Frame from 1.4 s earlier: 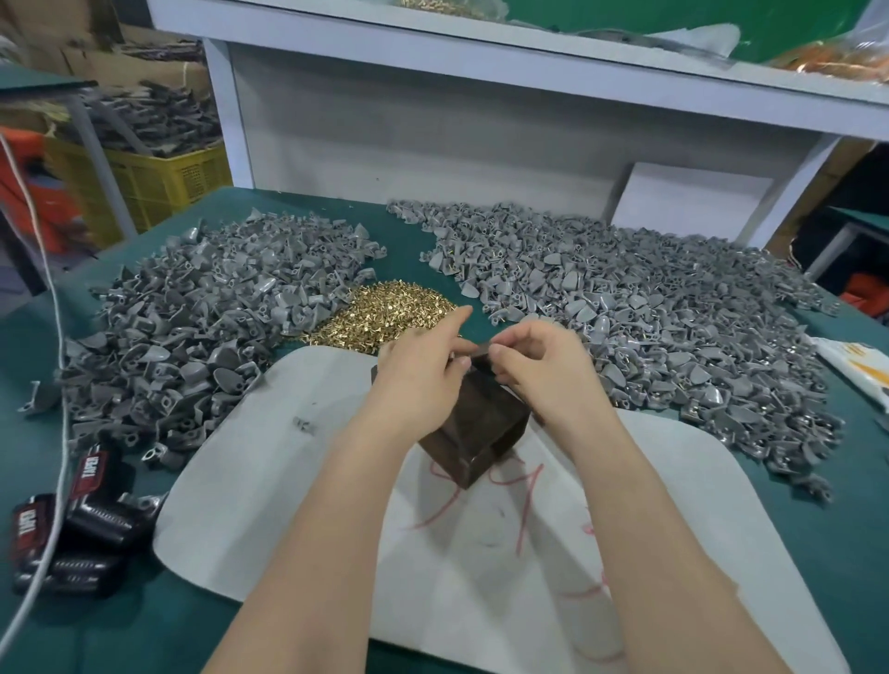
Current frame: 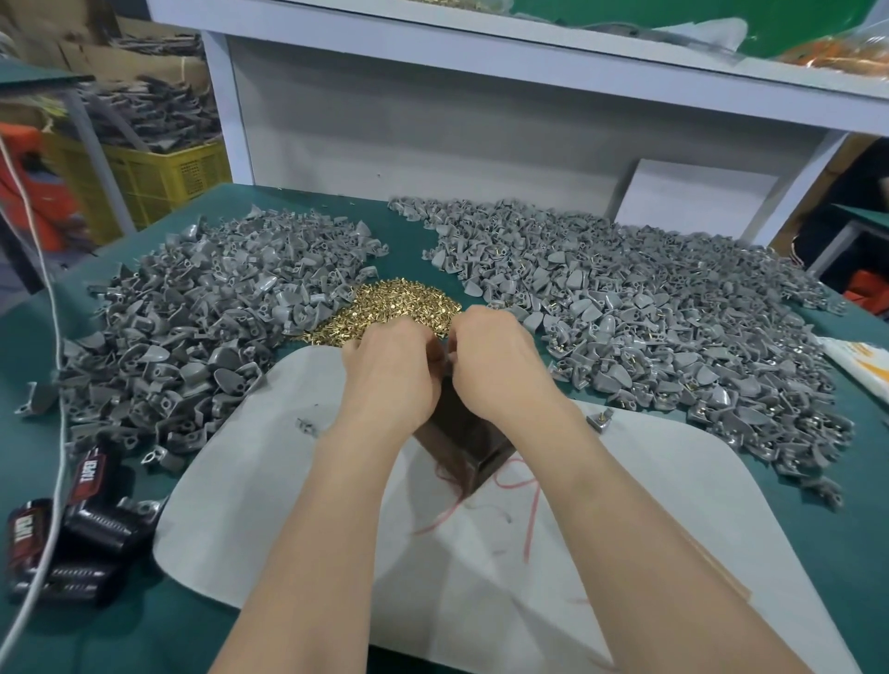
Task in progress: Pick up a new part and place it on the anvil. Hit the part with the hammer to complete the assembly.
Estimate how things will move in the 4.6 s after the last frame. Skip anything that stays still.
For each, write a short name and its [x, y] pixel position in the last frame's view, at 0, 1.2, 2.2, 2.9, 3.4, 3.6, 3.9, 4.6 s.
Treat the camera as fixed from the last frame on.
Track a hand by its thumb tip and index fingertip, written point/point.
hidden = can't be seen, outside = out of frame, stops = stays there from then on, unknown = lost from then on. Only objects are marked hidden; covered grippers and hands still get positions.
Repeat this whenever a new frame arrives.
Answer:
wooden-handled hammer: [708, 559] [708, 559] [708, 559] [521, 376] [546, 315] [556, 281] [539, 297] [533, 265]
left hand: [422, 352]/[435, 355] [430, 348]/[437, 362] [431, 347]/[438, 357] [440, 351]/[448, 359] [447, 358]/[447, 356] stops
right hand: [461, 347]/[454, 338] [448, 341]/[447, 350] [452, 339]/[452, 344] [524, 386]/[538, 391] [540, 327]/[545, 327] [552, 292]/[548, 284] [540, 313]/[522, 292] [527, 291]/[513, 263]

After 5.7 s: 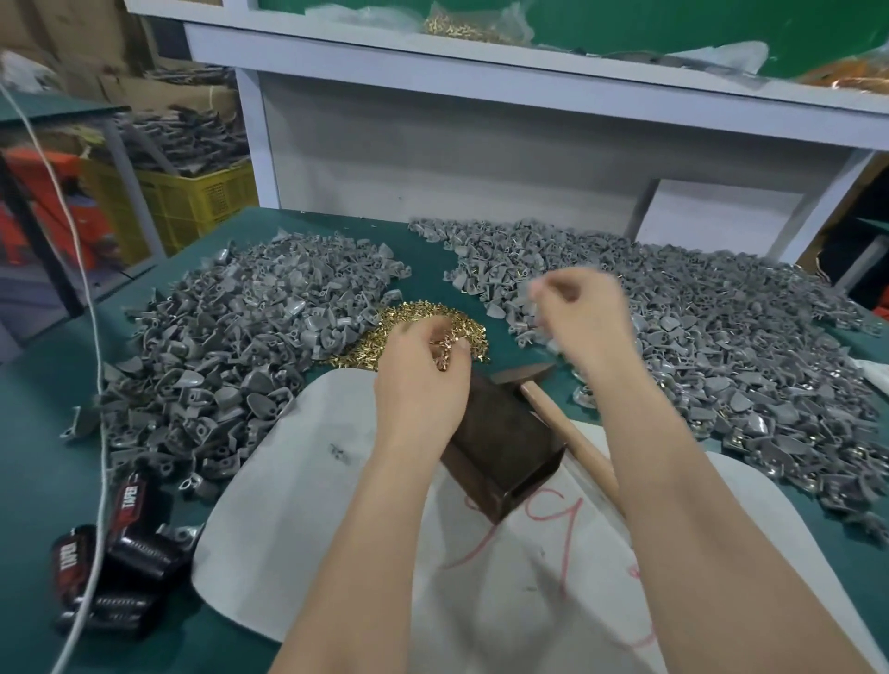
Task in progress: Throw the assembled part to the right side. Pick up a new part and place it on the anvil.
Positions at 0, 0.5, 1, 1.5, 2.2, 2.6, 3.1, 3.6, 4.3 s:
small gray plastic part: hidden hidden [385, 311] [402, 321] [389, 323] [398, 318] [497, 381] [500, 390] [487, 385]
left hand: [458, 332]/[453, 314] [311, 338]/[296, 321] [369, 329]/[360, 302] [397, 326]/[398, 311] [375, 304]/[377, 306] [399, 314]/[377, 305] [479, 367]/[499, 351] [485, 380]/[488, 381] [462, 380]/[473, 385]
right hand: [526, 282]/[526, 277] [320, 335]/[318, 336] [402, 308]/[391, 302] [450, 323]/[444, 320] [404, 356]/[401, 364] [433, 331]/[433, 336] [536, 349]/[522, 345] [511, 370]/[506, 371] [507, 365]/[491, 355]

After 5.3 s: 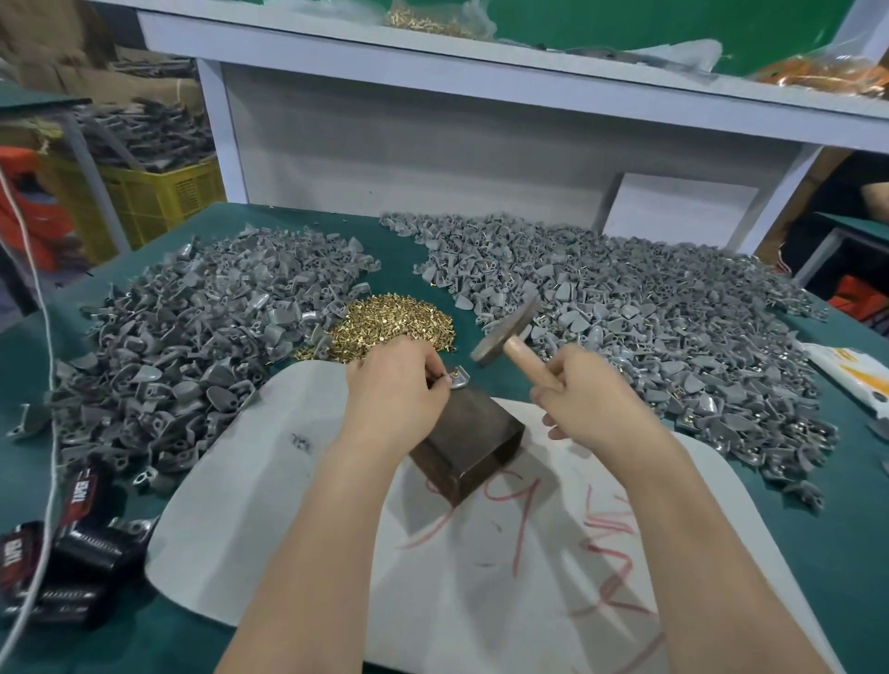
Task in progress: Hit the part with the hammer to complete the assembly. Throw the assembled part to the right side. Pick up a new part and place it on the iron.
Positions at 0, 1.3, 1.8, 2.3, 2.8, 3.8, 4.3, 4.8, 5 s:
wooden-handled hammer: [526, 360] [519, 354] [544, 452] stops
small gray plastic part: [457, 377] [455, 376] [455, 346] hidden hidden hidden hidden hidden hidden
small gray plastic part: hidden hidden hidden hidden [393, 303] [330, 283] [375, 286] [459, 381] [462, 381]
tiny brass pin: hidden hidden hidden hidden hidden hidden hidden [487, 370] [480, 348]
left hand: [447, 369]/[448, 375] [446, 369]/[449, 377] [446, 343]/[451, 337] [285, 333]/[270, 312] [384, 308]/[392, 280] [322, 297]/[322, 298] [369, 295]/[369, 296] [451, 371]/[447, 375] [460, 369]/[455, 363]
right hand: [537, 384]/[542, 380] [521, 369]/[512, 353] [459, 338]/[449, 343] [339, 344]/[316, 344] [402, 305]/[393, 301] [393, 352]/[401, 330] [420, 319]/[426, 320] [497, 367]/[478, 367] [485, 353]/[473, 338]

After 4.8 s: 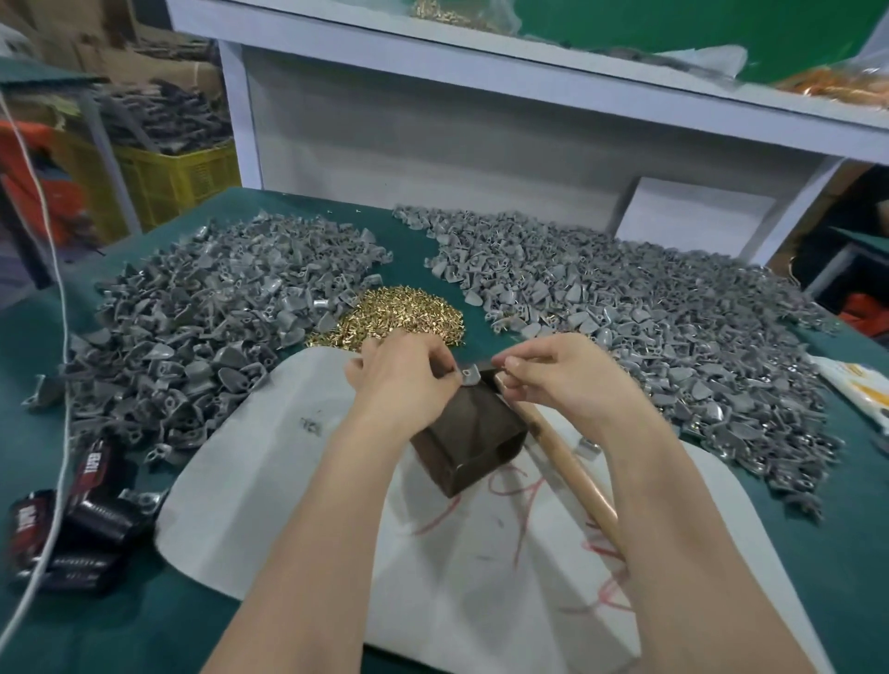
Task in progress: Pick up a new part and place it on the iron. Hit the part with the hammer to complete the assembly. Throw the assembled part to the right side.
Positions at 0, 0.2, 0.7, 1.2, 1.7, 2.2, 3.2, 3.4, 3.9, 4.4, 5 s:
wooden-handled hammer: [561, 456] [561, 456] [561, 456] [561, 456] [561, 456] [561, 456] [559, 284] [527, 347] [522, 349] [544, 429] [544, 429]
small gray plastic part: [469, 375] [473, 375] [470, 375] [471, 375] [462, 373] [472, 373] [463, 368] [463, 370] [462, 370] [468, 346] hidden
tiny brass pin: [497, 366] [492, 343] [466, 331] [485, 348] hidden hidden hidden hidden hidden hidden hidden
left hand: [461, 365]/[458, 368] [470, 363]/[466, 357] [465, 333]/[477, 344] [459, 363]/[461, 365] [456, 358]/[460, 363] [453, 359]/[459, 367] [448, 363]/[448, 371] [448, 364]/[448, 373] [448, 365]/[452, 371] [460, 342]/[468, 338] [292, 321]/[283, 305]
right hand: [508, 363]/[489, 362] [496, 349]/[485, 333] [476, 340]/[461, 329] [484, 351]/[481, 350] [474, 358]/[466, 357] [491, 349]/[489, 334] [557, 334]/[532, 262] [531, 358]/[494, 299] [521, 357]/[512, 322] [471, 335]/[461, 339] [328, 331]/[322, 328]

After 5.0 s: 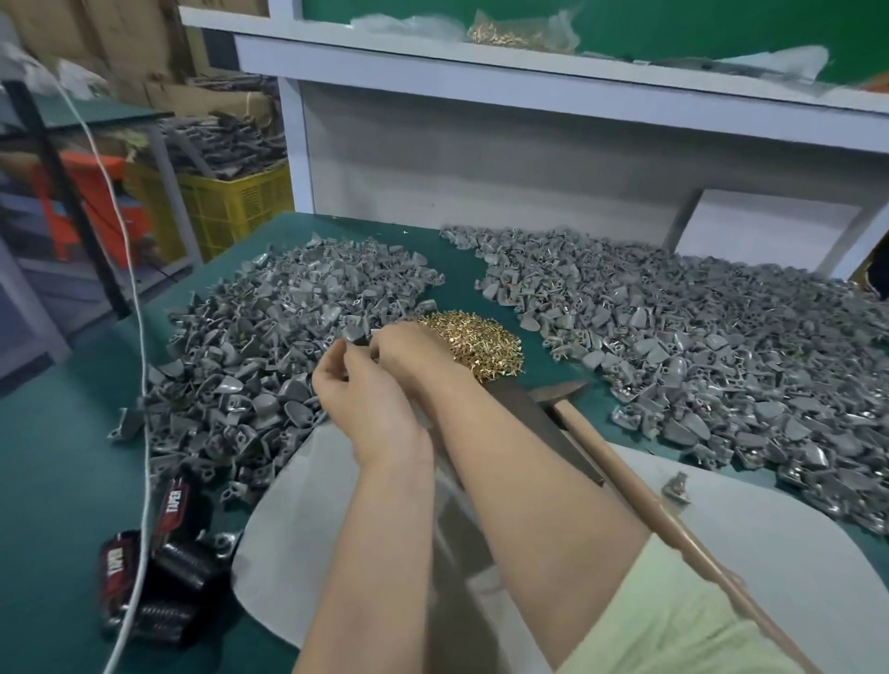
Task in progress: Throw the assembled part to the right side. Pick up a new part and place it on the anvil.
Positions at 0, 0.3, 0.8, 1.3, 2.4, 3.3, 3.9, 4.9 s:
small gray plastic part: hidden [420, 312] [500, 337] hidden hidden hidden hidden hidden
small gray plastic part: hidden hidden hidden [327, 346] [342, 344] [367, 334] [532, 388] [527, 407]
left hand: [356, 355]/[346, 337] [387, 346]/[374, 321] [492, 331]/[500, 332] [319, 347]/[329, 343] [330, 351]/[338, 346] [357, 335]/[365, 337] [517, 378]/[524, 377] [517, 402]/[525, 404]
right hand: [385, 359]/[379, 356] [419, 321]/[425, 305] [510, 323]/[491, 328] [398, 345]/[376, 328] [521, 284]/[563, 246] [450, 365]/[448, 365] [563, 353]/[540, 344] [532, 392]/[529, 403]

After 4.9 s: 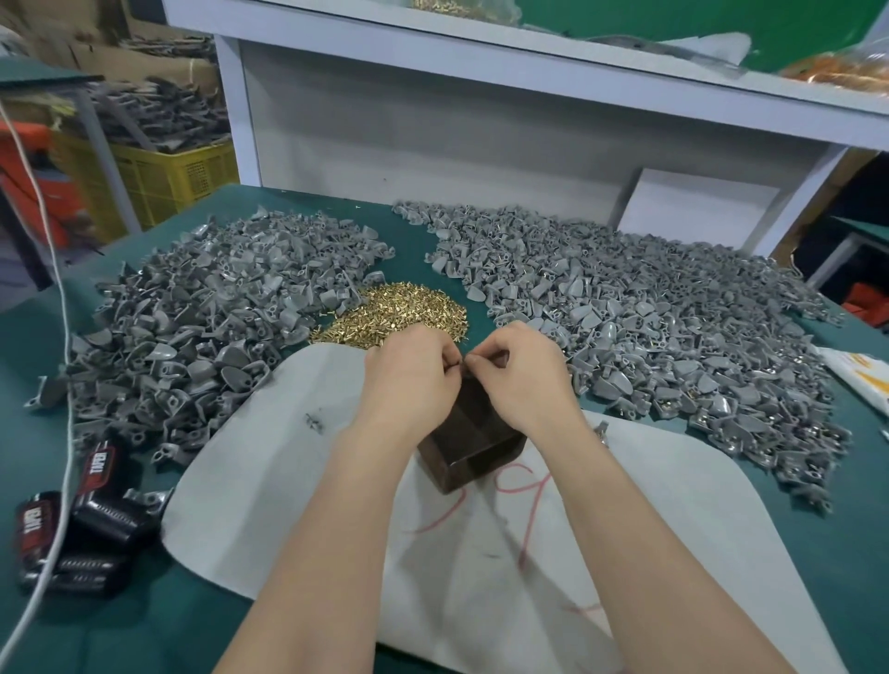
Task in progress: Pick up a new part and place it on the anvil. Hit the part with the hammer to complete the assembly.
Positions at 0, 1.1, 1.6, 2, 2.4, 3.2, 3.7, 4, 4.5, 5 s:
wooden-handled hammer: hidden hidden hidden hidden hidden [517, 386] [545, 295] [539, 294] [512, 346] [506, 371]
tiny brass pin: [465, 357] [468, 359] [468, 338] [465, 358] [466, 359] hidden hidden hidden hidden hidden
left hand: [455, 362]/[462, 364] [455, 359]/[463, 364] [454, 360]/[462, 371] [455, 359]/[460, 366] [453, 360]/[460, 366] [453, 360]/[459, 368] [447, 361]/[446, 363] [446, 358]/[446, 368] [443, 357]/[443, 362] [440, 350]/[447, 354]
right hand: [469, 353]/[466, 363] [471, 358]/[469, 365] [482, 345]/[466, 344] [469, 355]/[463, 354] [471, 355]/[469, 363] [520, 397]/[545, 405] [551, 322]/[541, 258] [548, 332]/[530, 261] [516, 368]/[483, 309] [507, 355]/[513, 346]

